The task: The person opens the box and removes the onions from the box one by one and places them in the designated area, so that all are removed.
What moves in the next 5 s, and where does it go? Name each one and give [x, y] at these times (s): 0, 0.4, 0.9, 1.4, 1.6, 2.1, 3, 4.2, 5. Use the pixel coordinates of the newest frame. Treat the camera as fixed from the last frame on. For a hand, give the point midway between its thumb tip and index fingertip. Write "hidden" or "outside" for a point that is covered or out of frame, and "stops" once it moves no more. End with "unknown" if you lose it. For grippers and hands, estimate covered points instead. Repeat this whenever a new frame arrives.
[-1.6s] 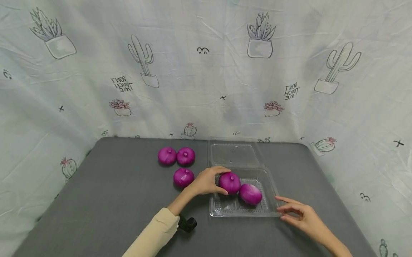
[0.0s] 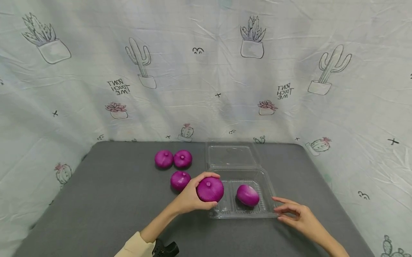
purple onion: [210, 190] [206, 207] [200, 224] [191, 224] [187, 226] [181, 227] [159, 210] [155, 189] [158, 184]
left hand: [217, 192] [212, 210] [208, 230] [197, 230] [193, 231] [185, 232] [162, 213] [157, 191] [161, 186]

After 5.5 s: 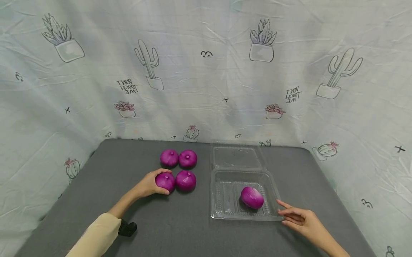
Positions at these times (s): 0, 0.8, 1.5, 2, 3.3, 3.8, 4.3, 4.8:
left hand: [168, 183] [170, 183] [169, 184] [168, 182] [157, 179] [147, 178] [139, 185] [152, 185]

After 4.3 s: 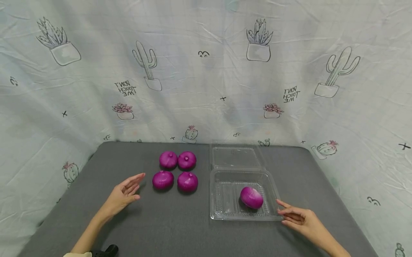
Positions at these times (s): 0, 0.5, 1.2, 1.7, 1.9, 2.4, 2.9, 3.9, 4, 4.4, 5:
left hand: [138, 186] [150, 186] [177, 198] [204, 197] [213, 194] [231, 191] [240, 192] [248, 197] stops

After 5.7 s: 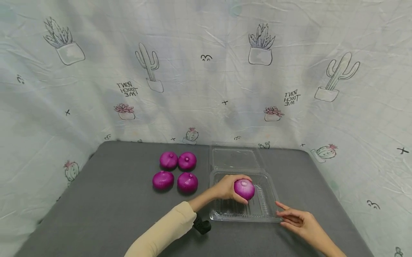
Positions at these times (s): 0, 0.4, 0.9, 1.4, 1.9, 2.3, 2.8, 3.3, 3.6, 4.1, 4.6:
purple onion with a pale base: [244, 189] [239, 181] [229, 175] [220, 176] [220, 173] [220, 174] [222, 178] [222, 178] [217, 179] [197, 184] [167, 189]
left hand: [249, 195] [243, 186] [234, 178] [225, 178] [223, 174] [223, 176] [224, 178] [224, 180] [222, 181] [201, 186] [170, 191]

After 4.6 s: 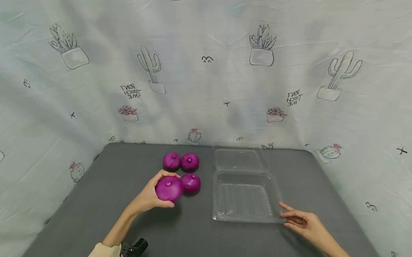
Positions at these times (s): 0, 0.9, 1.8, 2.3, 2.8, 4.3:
purple onion with a pale base: [169, 189] [143, 179] [144, 160] [148, 162] [151, 163] [153, 161]
left hand: [172, 191] [144, 179] [145, 159] [148, 161] [152, 163] [152, 163]

